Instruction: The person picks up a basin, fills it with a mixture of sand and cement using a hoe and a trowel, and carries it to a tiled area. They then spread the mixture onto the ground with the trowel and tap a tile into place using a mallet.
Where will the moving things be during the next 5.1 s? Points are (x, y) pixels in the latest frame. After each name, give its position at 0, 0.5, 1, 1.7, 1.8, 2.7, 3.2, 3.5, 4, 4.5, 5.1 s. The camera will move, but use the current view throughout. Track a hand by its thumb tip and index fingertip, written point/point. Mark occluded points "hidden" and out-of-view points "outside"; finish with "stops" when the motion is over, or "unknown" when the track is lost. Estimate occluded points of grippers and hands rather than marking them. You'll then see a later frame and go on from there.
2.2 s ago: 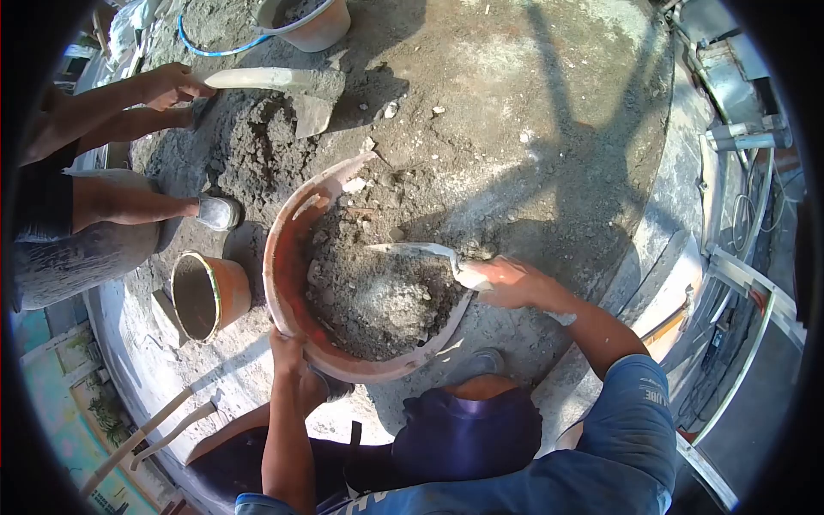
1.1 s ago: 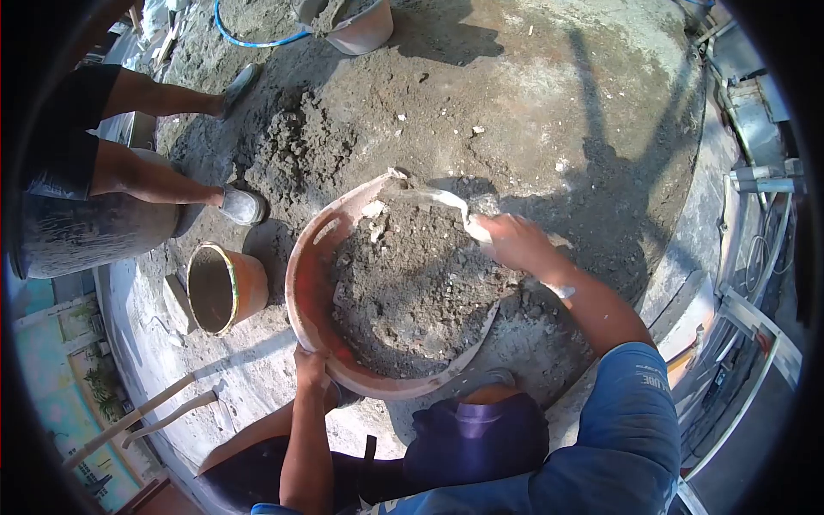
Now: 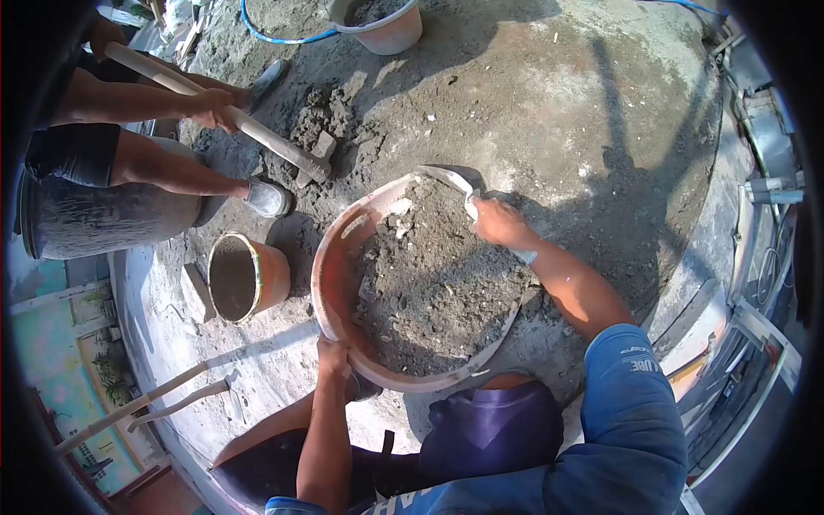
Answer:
reddish cut plastic basin: (415, 283) (412, 284) (425, 256) (422, 255) (424, 256) (425, 262) (419, 256) stops
wooden-handled trowel: (467, 191) (538, 321) (581, 324) (578, 317) (575, 322) (570, 367) (494, 329) (618, 217) (499, 287) (574, 376) (591, 283)
left hand: (348, 338)/(342, 330) (339, 327)/(334, 312) (334, 262)/(336, 239) (329, 267)/(328, 244) (332, 268)/(333, 246) (334, 280)/(335, 259) (336, 272)/(336, 253) (337, 277)/(339, 255) (331, 271)/(332, 252) stops
right hand: (484, 218)/(478, 208) (539, 368)/(543, 342) (573, 365)/(586, 343) (555, 344)/(575, 330) (551, 354)/(571, 336) (550, 382)/(556, 371) (495, 368)/(503, 342) (602, 242)/(614, 234) (492, 329)/(500, 303) (556, 384)/(554, 386) (570, 316)/(585, 300)

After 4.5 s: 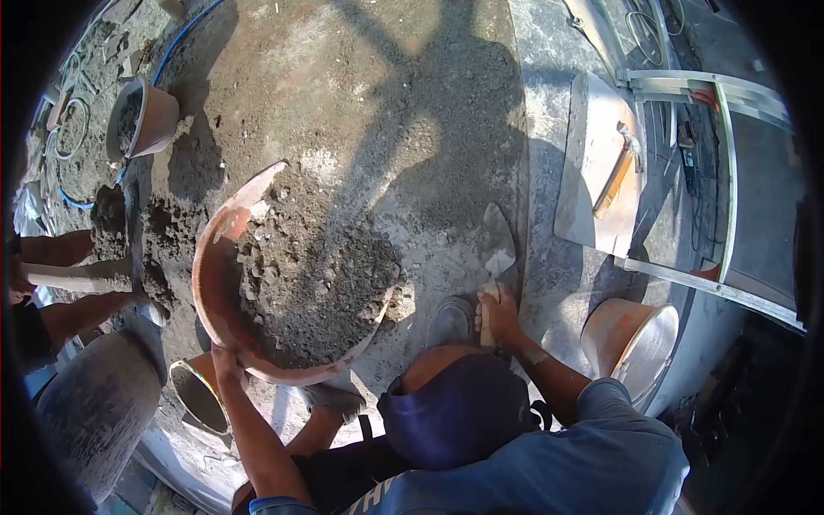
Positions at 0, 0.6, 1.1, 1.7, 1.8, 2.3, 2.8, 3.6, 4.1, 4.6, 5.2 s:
reddish cut plastic basin: (294, 281) (290, 279) (291, 278) (292, 278) (292, 279) (296, 278) (295, 279) (288, 278) (292, 280) (234, 314) hidden
wooden-handled trowel: (494, 270) (427, 182) (471, 103) (510, 63) (504, 88) (499, 34) (492, 75) (479, 99) (479, 99) (479, 99) hidden
left hand: (237, 344)/(228, 328) (237, 345)/(227, 327) (237, 345)/(228, 327) (235, 346)/(226, 327) (237, 344)/(228, 325) (237, 346)/(229, 328) (237, 346)/(226, 326) (211, 258)/(201, 248) (227, 240)/(217, 252) (160, 329)/(165, 345) unknown
right hand: (480, 292)/(483, 293) (426, 228)/(434, 202) (455, 138)/(469, 125) (478, 94)/(499, 80) (483, 89)/(503, 81) (474, 63)/(490, 59) (483, 92)/(482, 81) (375, 336)/(373, 340) (365, 326)/(363, 328) (366, 327)/(374, 317) unknown

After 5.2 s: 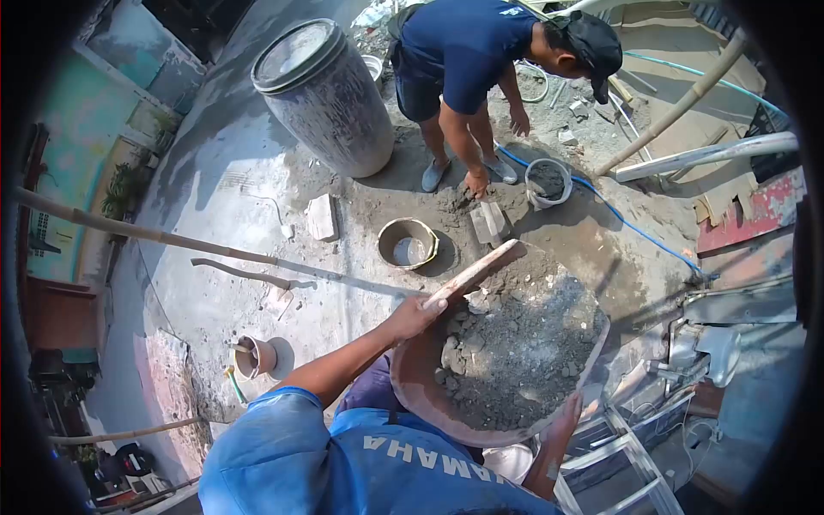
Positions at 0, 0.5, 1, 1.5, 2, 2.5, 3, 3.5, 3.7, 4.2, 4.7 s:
reddish cut plastic basin: (500, 345) (397, 278) (306, 231) (261, 189) (253, 138) (282, 96) (329, 74) (390, 53) (364, 60) (348, 50) (314, 96)
left hand: (442, 301)/(432, 318) (229, 308)/(244, 320) (183, 250)/(195, 264) (178, 174)/(183, 180) (188, 108)/(193, 111) (237, 49)/(240, 53) (294, 17)/(297, 18) outside outside/(355, 1) outside (297, 25)/(299, 26)
right hand: (576, 395)/(575, 389) (389, 278)/(389, 270) (249, 187)/(259, 190) (227, 120)/(238, 121) (230, 77)/(240, 81) (273, 45)/(280, 50) (322, 24)/(324, 28) (389, 10)/(387, 13) (366, 18)/(369, 19) (335, 2)/(338, 4) (256, 64)/(259, 66)

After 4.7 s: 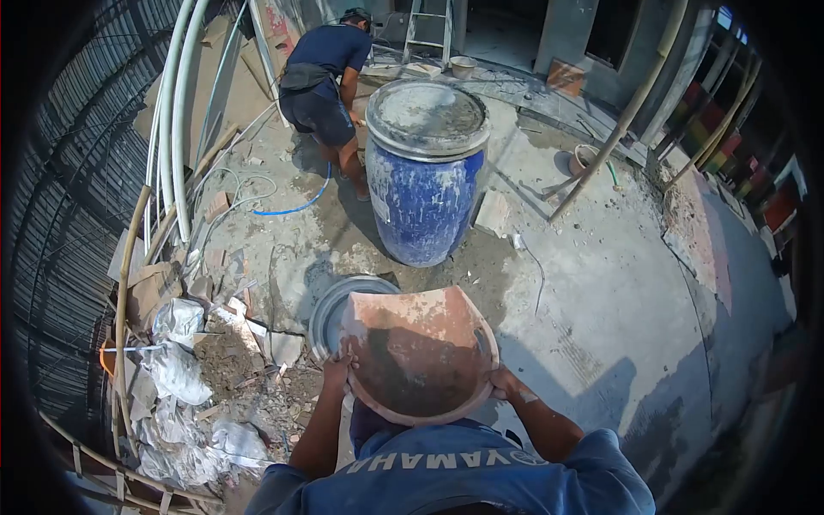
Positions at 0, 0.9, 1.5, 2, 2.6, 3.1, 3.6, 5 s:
reddish cut plastic basin: (418, 354) (576, 322) (530, 215) (552, 148) (559, 149) (539, 149) stops
left hand: (349, 354)/(350, 351) (500, 268)/(491, 268) (510, 253)/(498, 258) (512, 163)/(505, 167) (507, 106)/(500, 109) (498, 71)/(495, 74) (465, 58)/(463, 62) (438, 41)/(437, 45)
right hand: (482, 376)/(478, 366) (599, 296)/(604, 300) (572, 187)/(572, 187) (572, 127)/(576, 126) (564, 119)/(565, 121) (537, 86)/(544, 89) (510, 59)/(513, 62) (465, 35)/(465, 38)

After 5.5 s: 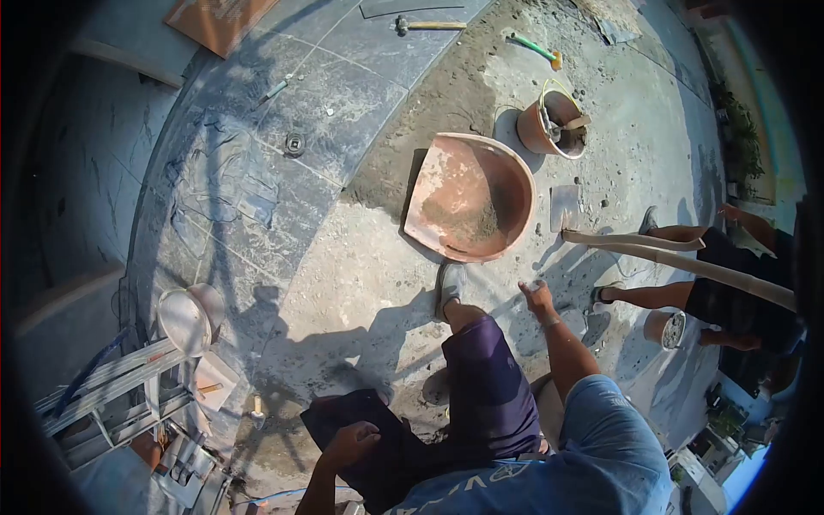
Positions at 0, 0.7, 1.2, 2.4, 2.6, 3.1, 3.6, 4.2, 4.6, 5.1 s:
reddish cut plastic basin: (469, 197) (457, 181) hidden (244, 222) stops
wooden-handled trowel: (257, 412) (257, 412) (257, 412) (259, 411) (259, 412) (260, 412) (275, 415) (393, 306) (479, 119) (458, 52)
left hand: (378, 440)/(376, 434) (317, 253)/(297, 238) (321, 303)/(300, 293) (269, 393)/(267, 392) (269, 398)/(266, 399) (266, 398)/(262, 395) (288, 416)/(287, 414) (418, 342)/(418, 325) (346, 205)/(332, 187) (344, 199)/(332, 178)
right hand: (519, 285)/(537, 280) (490, 230)/(485, 227) (314, 208)/(311, 215) (462, 250)/(476, 231) (525, 248)/(543, 231) (566, 271)/(584, 262) (538, 252)/(554, 243) (398, 311)/(400, 304) (485, 134)/(489, 136) (465, 66)/(472, 67)

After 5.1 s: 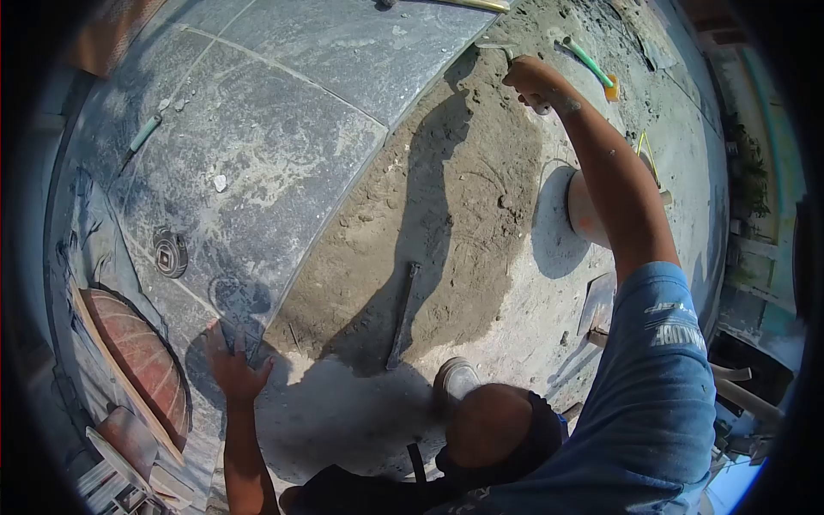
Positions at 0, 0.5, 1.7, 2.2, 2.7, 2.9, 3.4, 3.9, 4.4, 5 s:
wooden-handled trowel: (507, 51) (450, 123) (504, 126) (495, 156) (495, 195) (503, 236) (348, 434) (306, 477) (287, 500) (296, 481)
left hand: (268, 355)/(239, 326) (267, 356)/(237, 329) (267, 356)/(236, 328) (268, 355)/(236, 326) (263, 355)/(238, 329) (261, 353)/(239, 329) (243, 355)/(221, 337) (262, 420)/(241, 418) (268, 421)/(244, 422) (270, 416)/(244, 417)
right hand: (506, 82)/(518, 86) (471, 159)/(487, 161) (518, 142)/(516, 125) (508, 163)/(501, 141) (492, 202)/(495, 175) (495, 241)/(498, 214) (402, 397)/(396, 373) (343, 413)/(340, 388) (314, 423)/(314, 416) (332, 424)/(337, 389)

